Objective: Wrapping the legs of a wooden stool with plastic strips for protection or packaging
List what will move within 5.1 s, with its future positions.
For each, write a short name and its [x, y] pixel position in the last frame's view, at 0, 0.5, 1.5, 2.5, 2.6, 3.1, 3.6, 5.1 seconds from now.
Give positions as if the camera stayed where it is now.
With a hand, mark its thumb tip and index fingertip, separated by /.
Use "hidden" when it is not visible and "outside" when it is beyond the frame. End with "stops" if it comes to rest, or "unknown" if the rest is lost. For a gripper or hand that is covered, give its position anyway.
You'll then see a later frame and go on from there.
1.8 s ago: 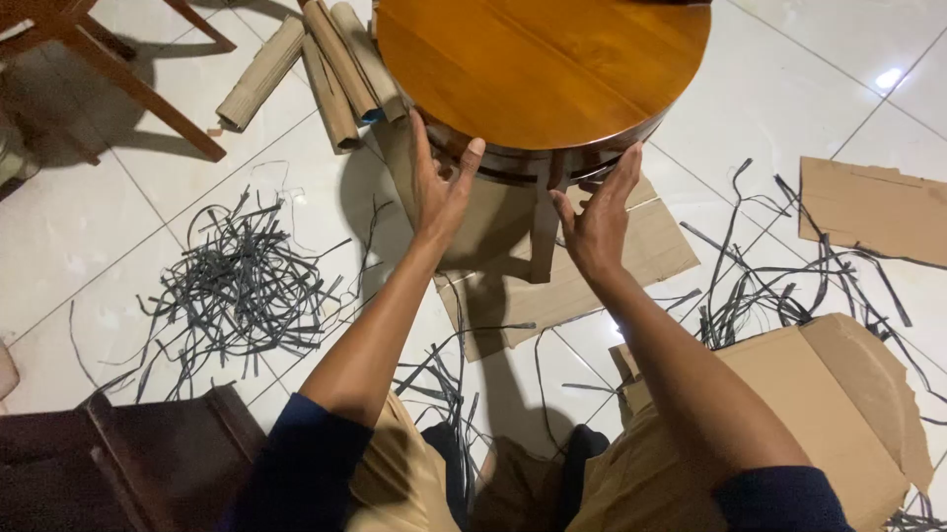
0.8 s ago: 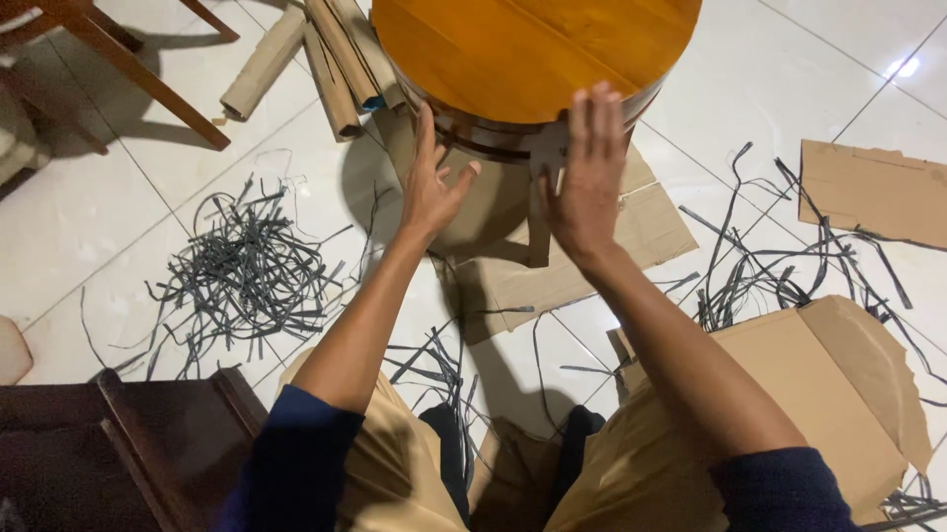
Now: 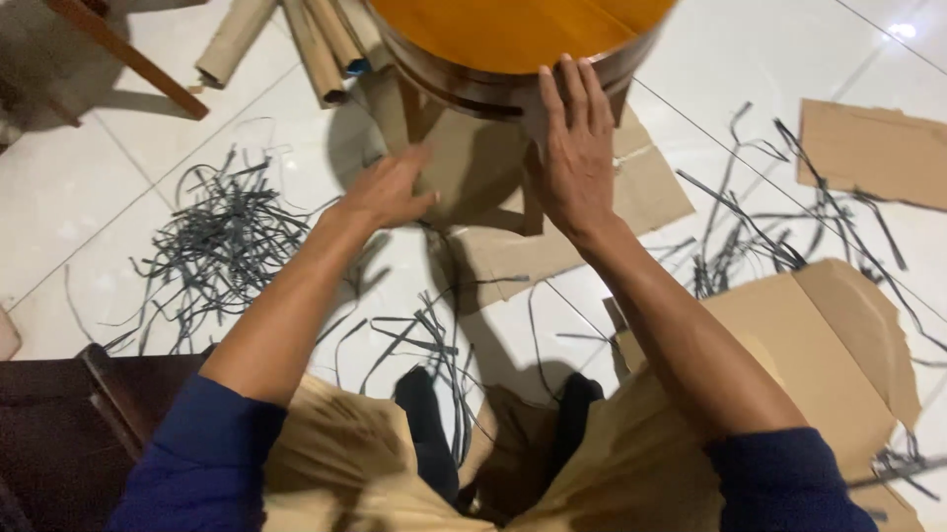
corrugated cardboard sleeve: [364, 30] [364, 30] [332, 28] [391, 218] [444, 235] [511, 200] [533, 191] [537, 178]
left hand: [427, 198]/[425, 147] [380, 211]/[376, 201] [383, 125]/[367, 134] [377, 212]/[385, 200] [415, 227]/[425, 218] [496, 208]/[470, 199] [492, 193]/[496, 178] [491, 179]/[504, 165]
right hand: [537, 140]/[543, 70] [411, 85]/[424, 50] [362, 113]/[388, 38] [462, 258]/[465, 229] [455, 274]/[455, 241] [515, 208]/[524, 196] [564, 177]/[573, 169] [558, 198]/[565, 184]

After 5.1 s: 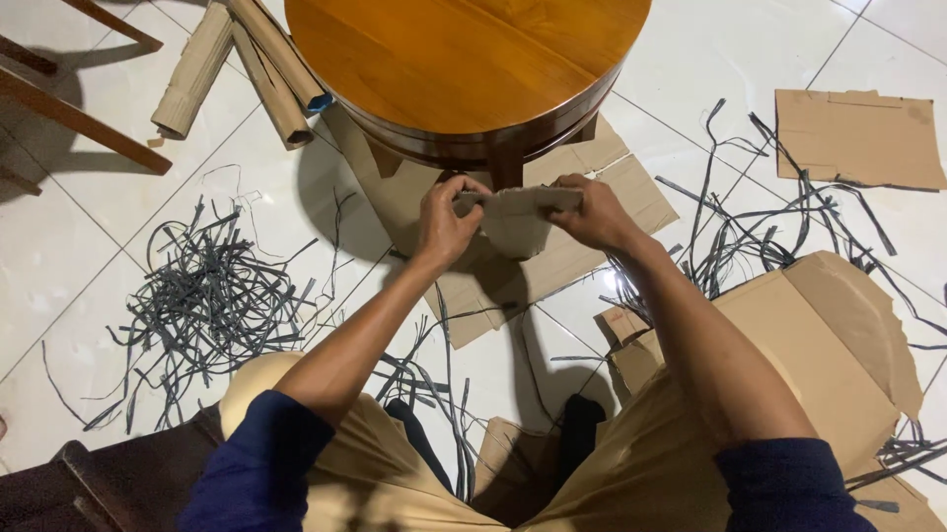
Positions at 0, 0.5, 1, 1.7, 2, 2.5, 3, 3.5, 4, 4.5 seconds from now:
left hand: [474, 209]/[485, 194] [472, 200]/[431, 169] [479, 201]/[467, 175] [495, 219]/[481, 205] [501, 217]/[485, 210] [505, 213]/[479, 199] [516, 211]/[483, 196] [514, 215]/[488, 204] [484, 208]/[480, 202] [484, 222]/[492, 226]
right hand: [545, 220]/[551, 204] [532, 192]/[557, 176] [531, 211]/[522, 180] [498, 207]/[517, 183] [501, 205]/[517, 174] [523, 197]/[537, 160] [545, 214]/[541, 178] [513, 227]/[529, 189] [512, 209]/[516, 173] [489, 210]/[507, 181]

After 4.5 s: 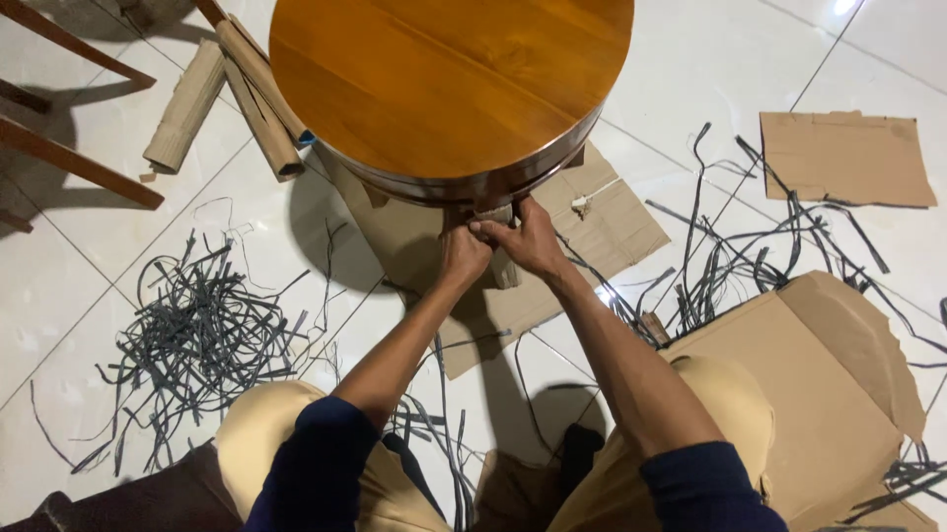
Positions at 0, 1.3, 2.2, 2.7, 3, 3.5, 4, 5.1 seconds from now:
left hand: [473, 237]/[481, 241] [502, 243]/[476, 233] [507, 230]/[486, 251] [487, 222]/[484, 227] [486, 233]/[484, 241] [482, 245]/[472, 248] [359, 309]/[354, 298] [270, 292]/[269, 289]
right hand: [476, 226]/[493, 197] [482, 243]/[495, 225] [505, 235]/[521, 207] [491, 222]/[514, 178] [490, 215]/[510, 176] [485, 219]/[499, 186] [497, 228]/[497, 196] [501, 221]/[495, 197]

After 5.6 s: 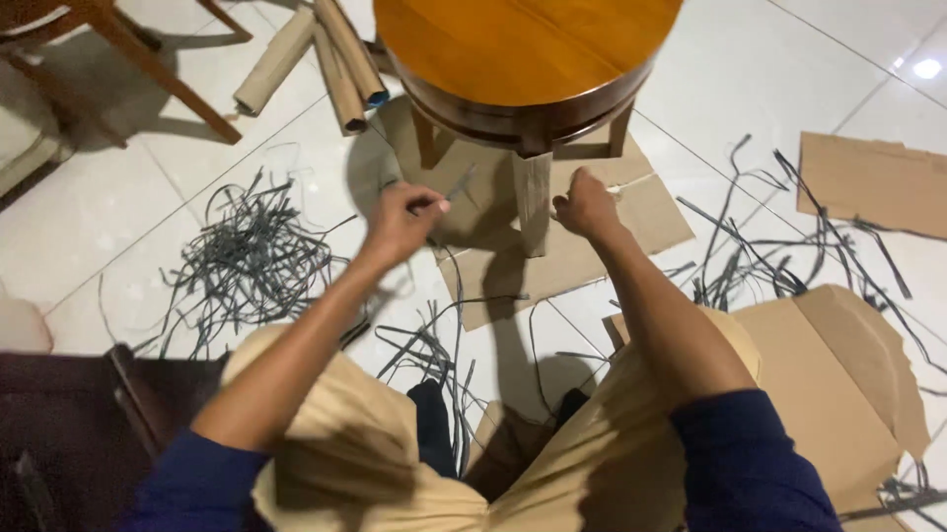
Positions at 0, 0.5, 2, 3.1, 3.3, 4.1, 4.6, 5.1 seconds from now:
black plastic strip: [456, 189] [578, 211] [571, 239] [532, 192] [530, 196] [535, 215] [547, 214] [548, 201]
left hand: [441, 208]/[444, 202] [556, 200]/[527, 191] [511, 209]/[515, 224] [502, 200]/[493, 198] [507, 192]/[510, 192] [534, 232]/[531, 231] [549, 220]/[545, 223] [536, 206]/[544, 201]
right hand: [555, 202]/[575, 186] [615, 206]/[606, 213] [532, 194]/[537, 169] [560, 180]/[564, 176] [568, 201]/[555, 193] [549, 214]/[541, 209] [549, 217]/[533, 201] [552, 205]/[550, 210]

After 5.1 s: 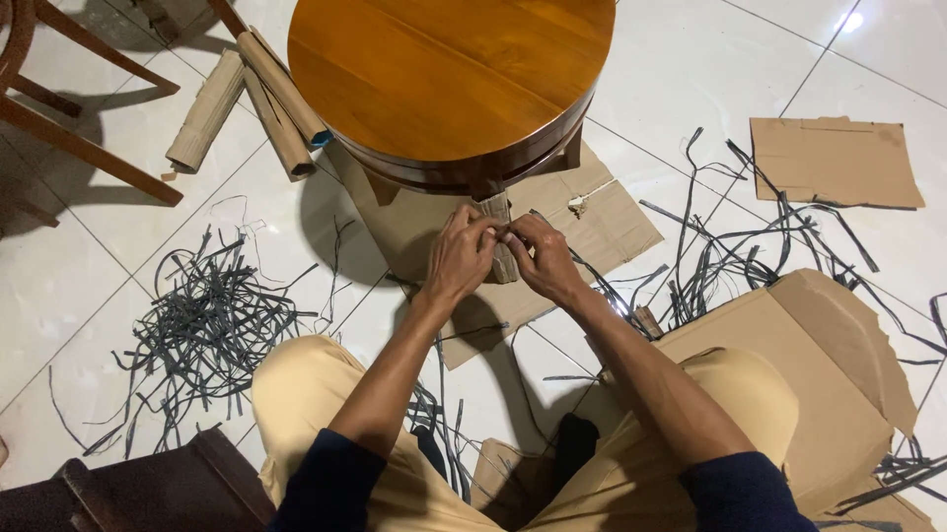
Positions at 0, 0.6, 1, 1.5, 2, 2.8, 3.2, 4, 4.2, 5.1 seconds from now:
left hand: [489, 235]/[496, 228] [490, 233]/[490, 237] [501, 227]/[504, 248] [499, 220]/[502, 226] [488, 226]/[488, 225] [504, 227]/[492, 219] [503, 231]/[503, 227] [506, 243]/[500, 236] [495, 242]/[492, 240] [472, 248]/[470, 251]
right hand: [504, 234]/[503, 239] [509, 238]/[504, 239] [507, 241]/[498, 241] [512, 237]/[503, 237] [514, 238]/[504, 237] [510, 242]/[500, 246] [508, 245]/[502, 249] [521, 225]/[519, 225] [532, 215]/[530, 216] [531, 186]/[519, 188]

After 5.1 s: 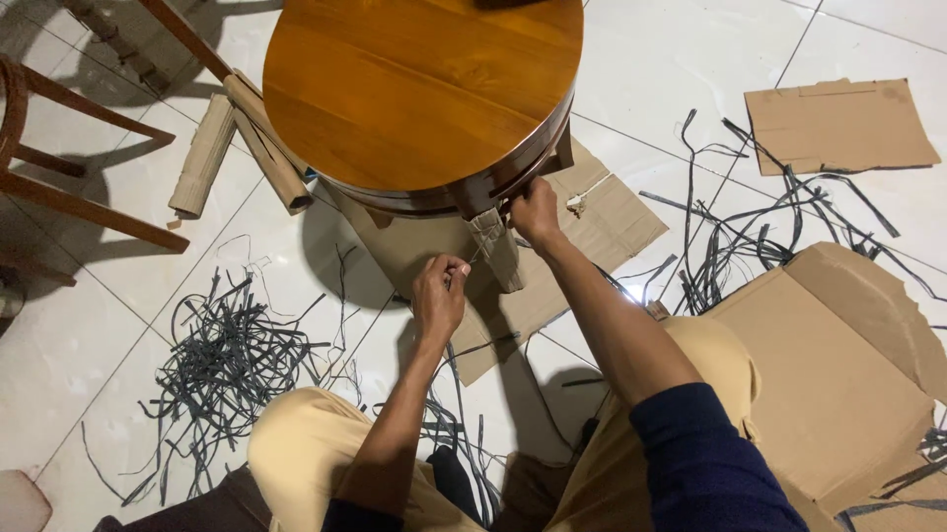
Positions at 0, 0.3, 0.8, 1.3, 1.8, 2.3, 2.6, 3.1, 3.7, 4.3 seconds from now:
left hand: [466, 268]/[464, 271] [465, 272]/[464, 273] [457, 249]/[463, 241] [492, 233]/[489, 238] [494, 233]/[493, 235] [493, 232]/[490, 234] [489, 235]/[489, 234] [479, 237]/[484, 236] [489, 247]/[489, 244] [492, 247]/[491, 243]
right hand: [522, 195]/[510, 199] [535, 203]/[538, 209] [486, 238]/[483, 242] [492, 257]/[495, 255] [504, 224]/[506, 222] [507, 224]/[510, 215] [503, 234]/[505, 233] [510, 235]/[511, 241] [513, 203]/[504, 209] [516, 200]/[508, 206]

